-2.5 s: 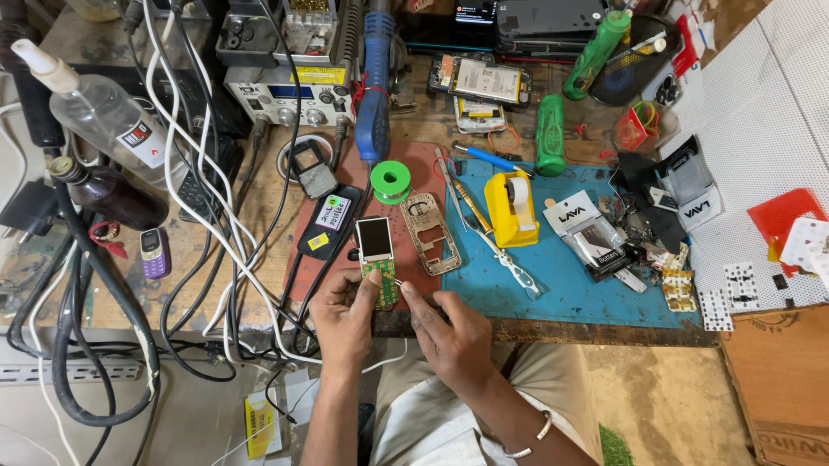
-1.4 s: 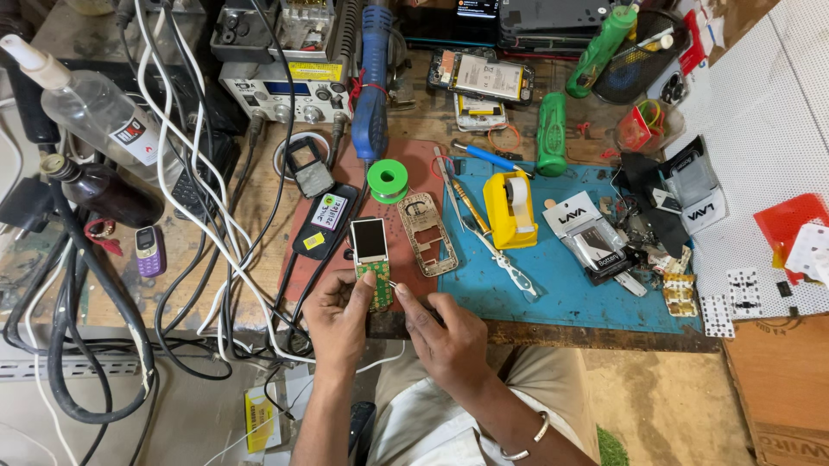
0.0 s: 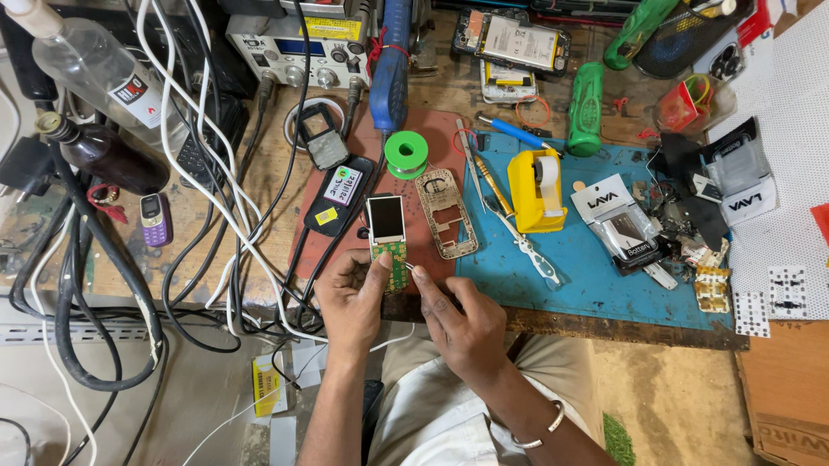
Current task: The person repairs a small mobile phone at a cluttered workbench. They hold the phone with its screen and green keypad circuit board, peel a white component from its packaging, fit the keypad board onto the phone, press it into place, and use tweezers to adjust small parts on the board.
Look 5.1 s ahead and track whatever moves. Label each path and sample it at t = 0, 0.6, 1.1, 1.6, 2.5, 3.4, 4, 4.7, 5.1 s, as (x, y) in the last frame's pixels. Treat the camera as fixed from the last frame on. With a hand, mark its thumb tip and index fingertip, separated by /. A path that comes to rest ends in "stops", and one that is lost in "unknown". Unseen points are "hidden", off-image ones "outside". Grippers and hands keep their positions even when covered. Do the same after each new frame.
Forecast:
green phone circuit board with screen: (387, 242) (383, 237) (383, 251) (379, 257) (372, 253) stops
curved metal tweezers: (411, 267) (592, 238) (580, 269) stops
white phone battery: hidden hidden (407, 246) (407, 254) (483, 281) stops
left hand: (384, 258)/(386, 260) (379, 256)/(387, 250) (375, 268)/(397, 265) (367, 274)/(390, 266) (359, 270)/(382, 267) stops
right hand: (427, 299)/(418, 266) (586, 253)/(600, 226) (411, 289)/(414, 262) (410, 278)/(396, 275) (489, 288)/(493, 269) (803, 353)/(823, 372) (750, 359)/(758, 354) (749, 355)/(755, 356) (743, 360)/(751, 354)

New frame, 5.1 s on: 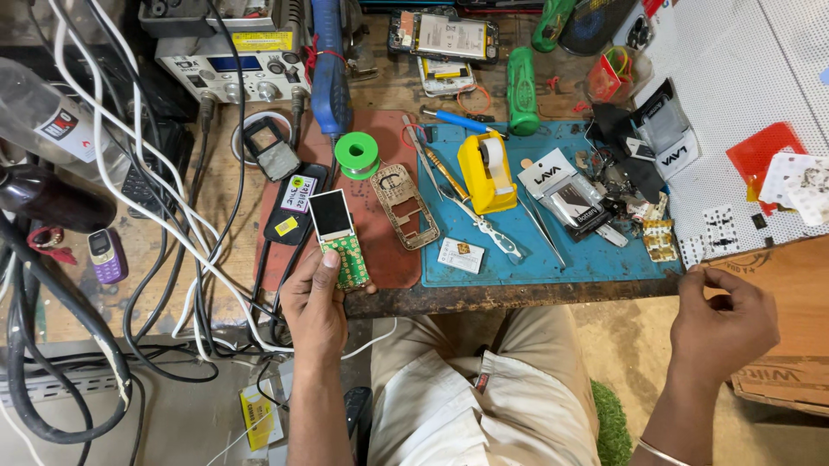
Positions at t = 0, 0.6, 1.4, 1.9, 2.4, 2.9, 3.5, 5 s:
green phone circuit board with screen: (338, 239) (340, 238) (334, 239) (333, 239) (335, 240) (337, 240) (349, 231) (366, 247)
white keypad dome sheet: (693, 252) (567, 247) (388, 256) (398, 271) (370, 306) (383, 310) (374, 265) (343, 278)
left hand: (328, 255)/(349, 246) (331, 257)/(351, 245) (325, 257)/(348, 251) (325, 257)/(348, 250) (329, 257)/(350, 252) (330, 256)/(352, 250) (355, 249)/(365, 247) (338, 274)/(367, 241)
right hand: (698, 286)/(704, 280) (582, 268)/(596, 265) (438, 283)/(446, 277) (442, 262)/(447, 249) (415, 328)/(418, 337) (423, 329)/(430, 324) (408, 262)/(409, 244) (396, 264)/(401, 242)

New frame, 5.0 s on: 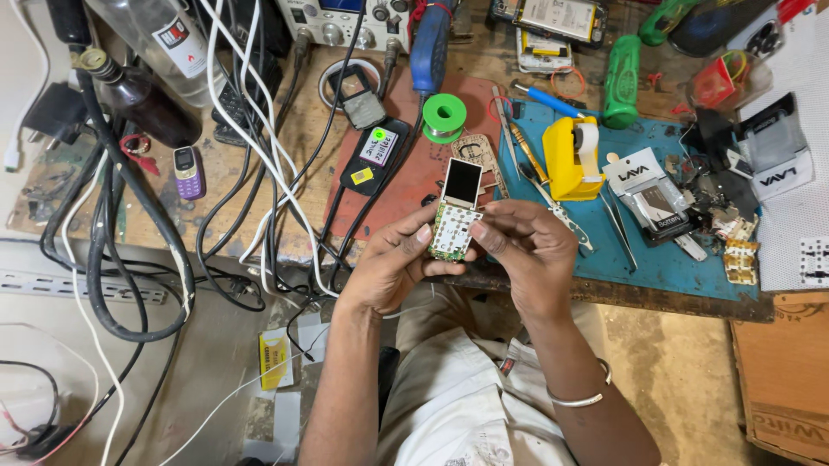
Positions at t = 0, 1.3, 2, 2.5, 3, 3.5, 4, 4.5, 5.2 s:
right hand: (484, 231)/(493, 210) (468, 237)/(474, 216) (469, 237)/(474, 221) (467, 233)/(474, 217) (467, 236)/(474, 219) stops

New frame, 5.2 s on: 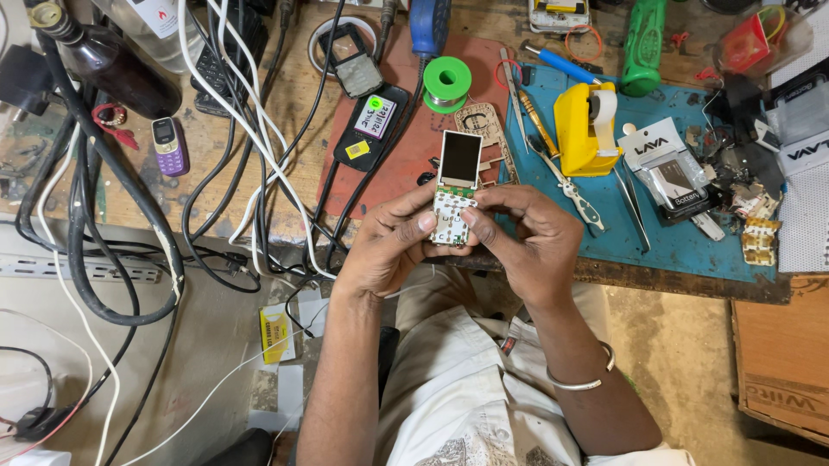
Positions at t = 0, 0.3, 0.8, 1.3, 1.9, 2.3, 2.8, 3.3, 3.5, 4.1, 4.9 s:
green phone circuit board with screen: (456, 186) (456, 186) (456, 186) (455, 185) (459, 193) (461, 197) (461, 202) (464, 203) (467, 203) (466, 200) (452, 184)
left hand: (429, 215)/(454, 184) (429, 215)/(454, 182) (428, 213)/(453, 182) (426, 214)/(451, 182) (432, 223)/(456, 190) (434, 226)/(457, 192) (435, 230)/(460, 200) (437, 232)/(462, 200) (437, 230)/(461, 203) (447, 216)/(463, 204) (442, 207)/(450, 191)
right hand: (471, 218)/(479, 200) (471, 217)/(480, 199) (469, 218)/(478, 199) (469, 219)/(478, 198) (471, 225)/(483, 200) (475, 226)/(485, 194) (478, 229)/(479, 212) (479, 228)/(480, 216) (478, 229)/(479, 216) (494, 227)/(488, 213) (515, 216)/(511, 202)

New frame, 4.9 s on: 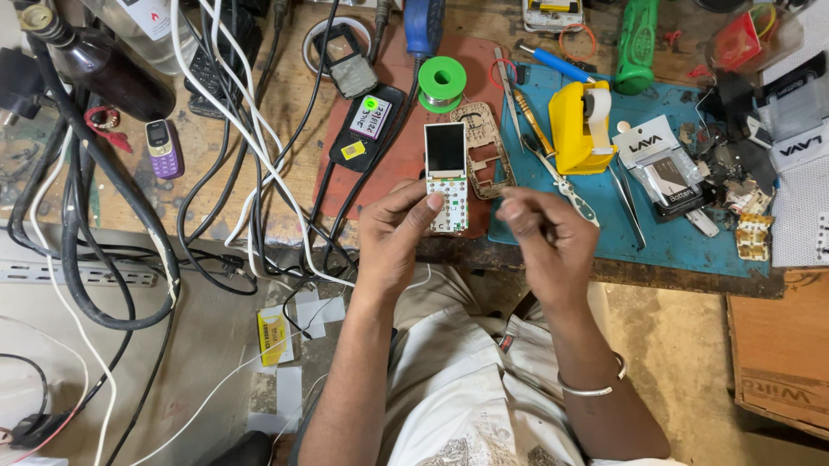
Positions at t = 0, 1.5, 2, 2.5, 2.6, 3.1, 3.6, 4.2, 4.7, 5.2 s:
green phone circuit board with screen: (446, 177) (476, 193) (460, 197) (465, 195) (465, 194) (460, 189) (458, 185) (453, 181) (452, 182) (446, 188)
white keypad dome sheet: (447, 205) (471, 219) (459, 223) (464, 221) (464, 220) (459, 216) (458, 213) (454, 208) (452, 209) (446, 214)
curved metal tweezers: (628, 208) (628, 208) (628, 208) (628, 208) (628, 208) (631, 207) (656, 219) (612, 223) (534, 236) (523, 244)
left hand: (435, 200)/(444, 185) (462, 237)/(471, 212) (459, 223)/(464, 217) (464, 219)/(470, 215) (465, 219)/(470, 213) (458, 212)/(464, 209) (459, 209)/(465, 207) (454, 204)/(460, 200) (451, 205)/(459, 201) (445, 210)/(454, 207)
right hand: (509, 208)/(505, 195) (494, 225)/(487, 216) (504, 222)/(503, 210) (502, 226)/(509, 200) (505, 228)/(511, 199) (627, 225)/(655, 219) (663, 225)/(675, 223) (599, 210)/(599, 200) (523, 233)/(529, 208) (504, 239)/(514, 214)

